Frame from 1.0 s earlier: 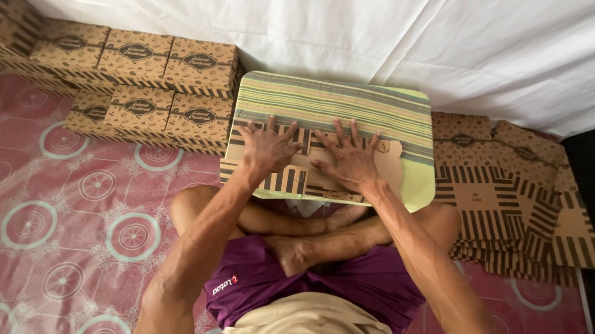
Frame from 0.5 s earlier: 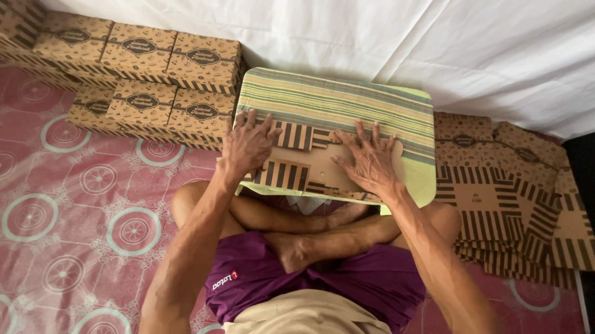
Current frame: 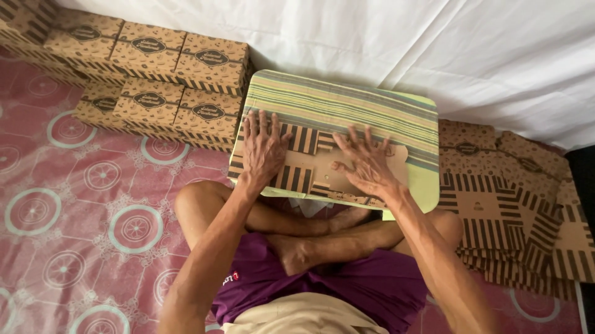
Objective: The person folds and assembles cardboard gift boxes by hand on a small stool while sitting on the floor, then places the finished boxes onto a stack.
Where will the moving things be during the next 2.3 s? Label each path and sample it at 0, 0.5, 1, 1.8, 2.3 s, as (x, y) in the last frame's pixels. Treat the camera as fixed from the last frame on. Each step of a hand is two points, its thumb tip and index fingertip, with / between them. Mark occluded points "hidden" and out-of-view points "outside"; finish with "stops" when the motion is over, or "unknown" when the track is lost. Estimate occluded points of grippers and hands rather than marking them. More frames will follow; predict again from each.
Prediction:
left hand: (292, 132)/(275, 114) (296, 143)/(285, 119) (284, 144)/(278, 121) (314, 148)/(307, 124) (292, 138)/(276, 120)
right hand: (329, 164)/(331, 131) (308, 171)/(310, 136) stops

